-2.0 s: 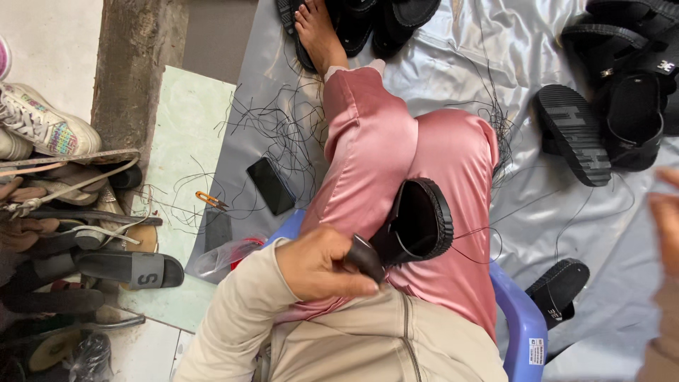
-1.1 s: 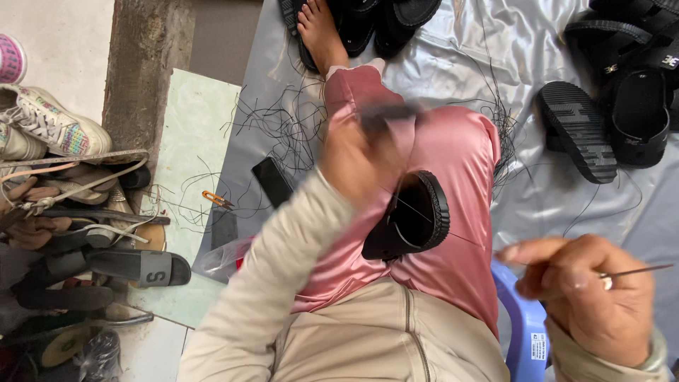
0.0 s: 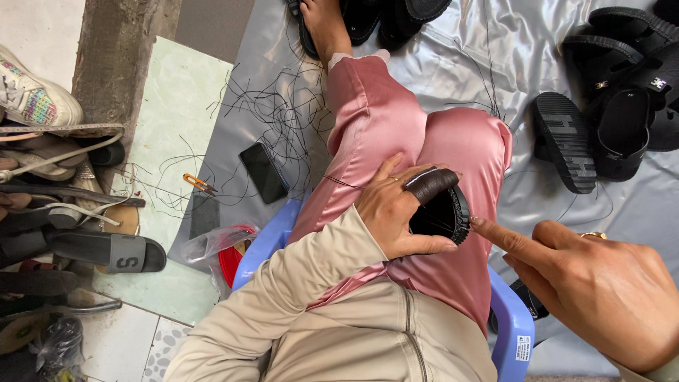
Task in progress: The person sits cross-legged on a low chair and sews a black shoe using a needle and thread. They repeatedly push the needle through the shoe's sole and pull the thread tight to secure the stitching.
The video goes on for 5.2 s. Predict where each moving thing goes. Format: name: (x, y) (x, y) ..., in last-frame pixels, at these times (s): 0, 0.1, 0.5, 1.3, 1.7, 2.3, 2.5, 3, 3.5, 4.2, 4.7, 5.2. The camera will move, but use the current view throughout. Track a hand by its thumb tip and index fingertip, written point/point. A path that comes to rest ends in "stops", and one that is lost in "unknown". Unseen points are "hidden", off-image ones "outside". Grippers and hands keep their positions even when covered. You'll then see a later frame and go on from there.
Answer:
black slide sandal: (437, 215) (437, 216) (445, 219) (438, 208) (441, 215) (451, 221) (447, 215) (444, 215) (429, 219) stops
stitching awl with wooden handle: hidden hidden hidden hidden hidden hidden hidden (619, 307) (530, 255) (531, 242) (531, 233) (570, 258)
black sewing thread: (342, 183) (342, 183) (342, 183) (362, 196) (355, 190) (365, 191) (357, 191) (501, 251) (478, 236) (513, 221) (401, 172) (418, 170)
left hand: (453, 248)/(455, 177) (453, 249)/(457, 179) (464, 251)/(465, 184) (436, 290)/(433, 281) (446, 248)/(455, 206) (450, 267)/(468, 213) (460, 246)/(476, 215) (459, 233)/(473, 208) (403, 191)/(380, 158) (416, 216)/(425, 206) (386, 90)/(396, 96) (359, 78)/(378, 97)
right hand: (514, 259)/(483, 215) (515, 257)/(483, 213) (525, 264)/(462, 216) (491, 249)/(475, 216) (491, 251)/(474, 217) (517, 267)/(491, 223) (517, 268)/(483, 228) (608, 326)/(586, 252) (496, 247)/(501, 258) unknown

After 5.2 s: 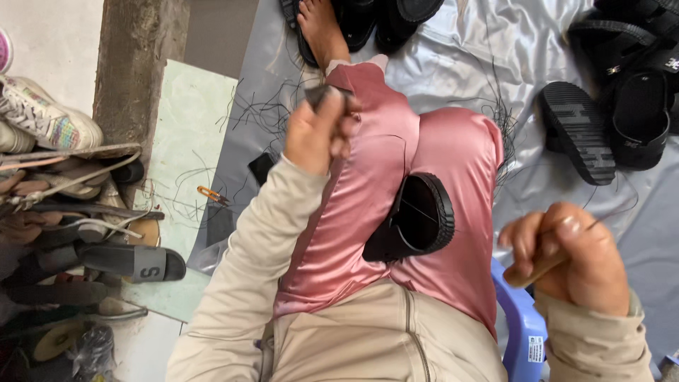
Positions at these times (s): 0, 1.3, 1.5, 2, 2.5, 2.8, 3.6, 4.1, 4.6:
black slide sandal: (412, 219) (412, 219) (412, 219) (437, 229) (440, 232) (440, 231) (419, 235) (427, 224) (429, 219)
stitching awl with wooden handle: (552, 258) (487, 273) (478, 275) (476, 274) (477, 269) (477, 270) (460, 271) (454, 265) hidden
black sewing thread: (404, 175) (347, 200) (342, 206) (338, 200) (338, 200) (338, 200) (412, 223) (334, 217) (339, 217)
left hand: (335, 91)/(358, 107) (222, 166)/(223, 150) (284, 192)/(270, 163) (446, 283)/(447, 208) (452, 280)/(450, 205) (456, 280)/(451, 204) (411, 258)/(391, 263) (431, 265)/(436, 231) (452, 277)/(464, 243)
right hand: (561, 225)/(552, 252) (530, 310)/(520, 270) (508, 301)/(480, 268) (507, 303)/(478, 268) (527, 294)/(478, 265) (531, 299)/(482, 253) (470, 284)/(465, 254) (486, 275)/(464, 251) (527, 310)/(487, 257)

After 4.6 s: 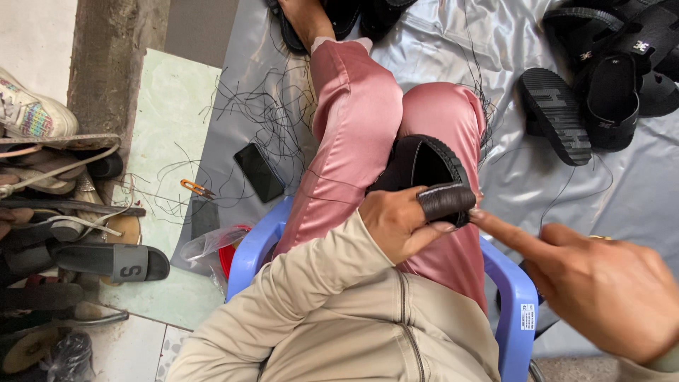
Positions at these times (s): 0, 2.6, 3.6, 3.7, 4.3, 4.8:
black slide sandal: (426, 174) (413, 179) (413, 179) (413, 179) (423, 184) (425, 181)
stitching awl with wooden handle: hidden (614, 244) (484, 199) (509, 218) hidden hidden
black sewing thread: (334, 183) hidden (337, 196) (329, 192) (321, 191) (321, 191)
left hand: (451, 229)/(462, 193) (449, 237)/(451, 208) (297, 197)/(290, 197) (245, 178)/(224, 182) (437, 237)/(436, 176) (442, 235)/(443, 175)
right hand: (525, 261)/(484, 212) (573, 216)/(555, 249) (461, 206)/(465, 167) (497, 227)/(487, 198) (490, 255)/(459, 223) (496, 250)/(463, 221)

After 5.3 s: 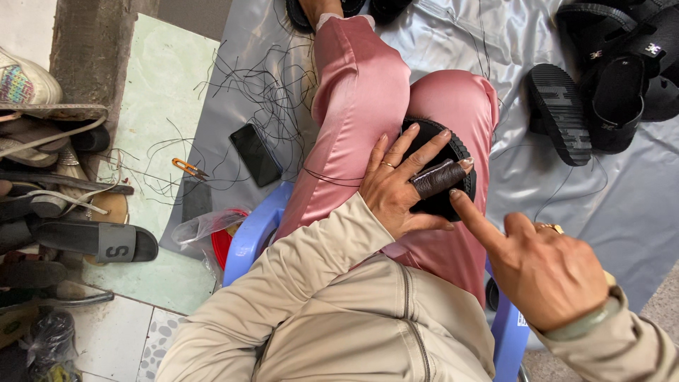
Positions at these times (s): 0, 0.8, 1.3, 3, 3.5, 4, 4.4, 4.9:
black slide sandal: (437, 172) (424, 172) (430, 169) (422, 168) (422, 168) (422, 168) (422, 168) (436, 172)
stitching awl with wooden handle: hidden (463, 221) hidden hidden (577, 245) (562, 239) (467, 214) (526, 234)
black sewing thread: (331, 177) (340, 194) (333, 194) (491, 211) (401, 190) (366, 188) (336, 185) (325, 170)
left hand: (455, 224)/(464, 169) (425, 263)/(430, 255) (445, 248)/(467, 199) (371, 244)/(363, 241) (290, 54)/(312, 56) (426, 226)/(418, 201) (241, 148)/(235, 122) (451, 229)/(460, 161)
right hand: (507, 240)/(459, 197) (481, 231)/(469, 204) (505, 263)/(480, 212) unknown

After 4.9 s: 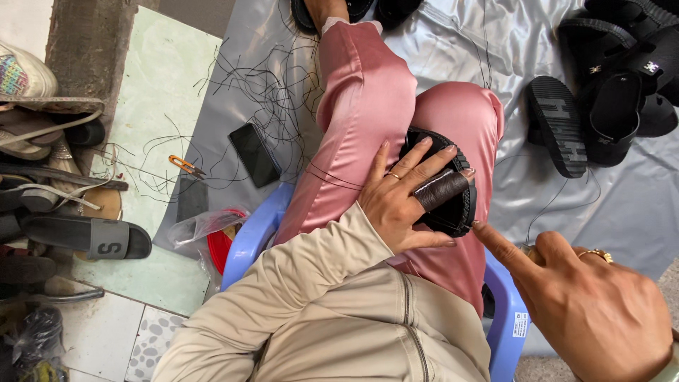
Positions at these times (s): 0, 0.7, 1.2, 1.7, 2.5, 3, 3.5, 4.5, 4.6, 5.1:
stitching awl with wooden handle: (528, 253) (488, 259) (449, 240) (476, 258) (525, 291) (473, 322) (514, 313) (604, 293) (562, 250) (467, 241)
black sewing thread: (334, 178) (334, 178) (351, 200) (347, 199) (464, 268) (364, 165) (476, 248) (414, 195) (451, 99) (378, 208)
left hand: (453, 243)/(466, 177) (444, 256)/(461, 197) (423, 283)/(427, 276) (439, 269)/(462, 219) (377, 182)/(366, 150) (455, 315)/(477, 285) (372, 276)/(352, 268) (458, 266)/(466, 243) (390, 227)/(402, 214) (367, 214)/(355, 162)
right hand: (534, 266)/(483, 224) (483, 257)/(465, 239) (485, 257)/(458, 231) (504, 286)/(471, 240) (485, 306)/(505, 281) (478, 302)/(445, 288) (614, 241)/(623, 218) (563, 264)/(554, 270) (535, 256)/(538, 230) (498, 274)/(472, 229)

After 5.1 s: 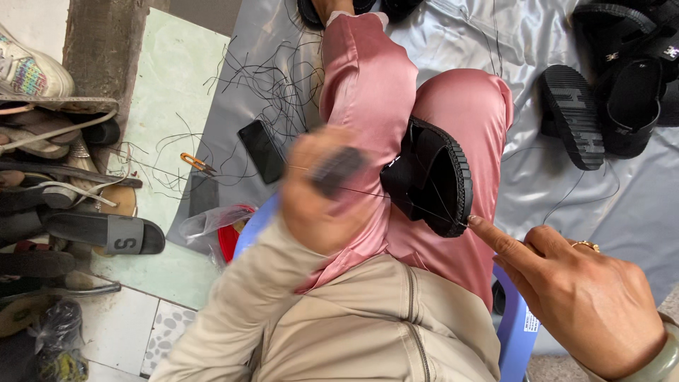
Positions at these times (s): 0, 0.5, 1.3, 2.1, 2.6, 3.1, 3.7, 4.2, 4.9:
stitching awl with wooden handle: (472, 227) (520, 245) (466, 241) (458, 232) (557, 282) (559, 314) (495, 319) (639, 264) (572, 279)
black sewing thread: (382, 196) (338, 183) (426, 194) (338, 209) (496, 248) (473, 252) (421, 203) (472, 254) (493, 227)
left hand: (368, 200)/(355, 147) (462, 237)/(471, 174) (431, 230)/(421, 225) (441, 247)/(446, 206) (457, 238)/(474, 208) (373, 156)/(388, 137) (478, 307)/(506, 287) (396, 241)/(401, 200) (428, 237)/(445, 204)
right hand: (505, 260)/(477, 215) (537, 267)/(488, 219) (483, 265)/(476, 239) (483, 250)/(470, 224) (564, 296)/(542, 238) (526, 308)/(523, 313) (494, 291)/(455, 267) (619, 242)/(593, 230) (545, 269)/(554, 226)

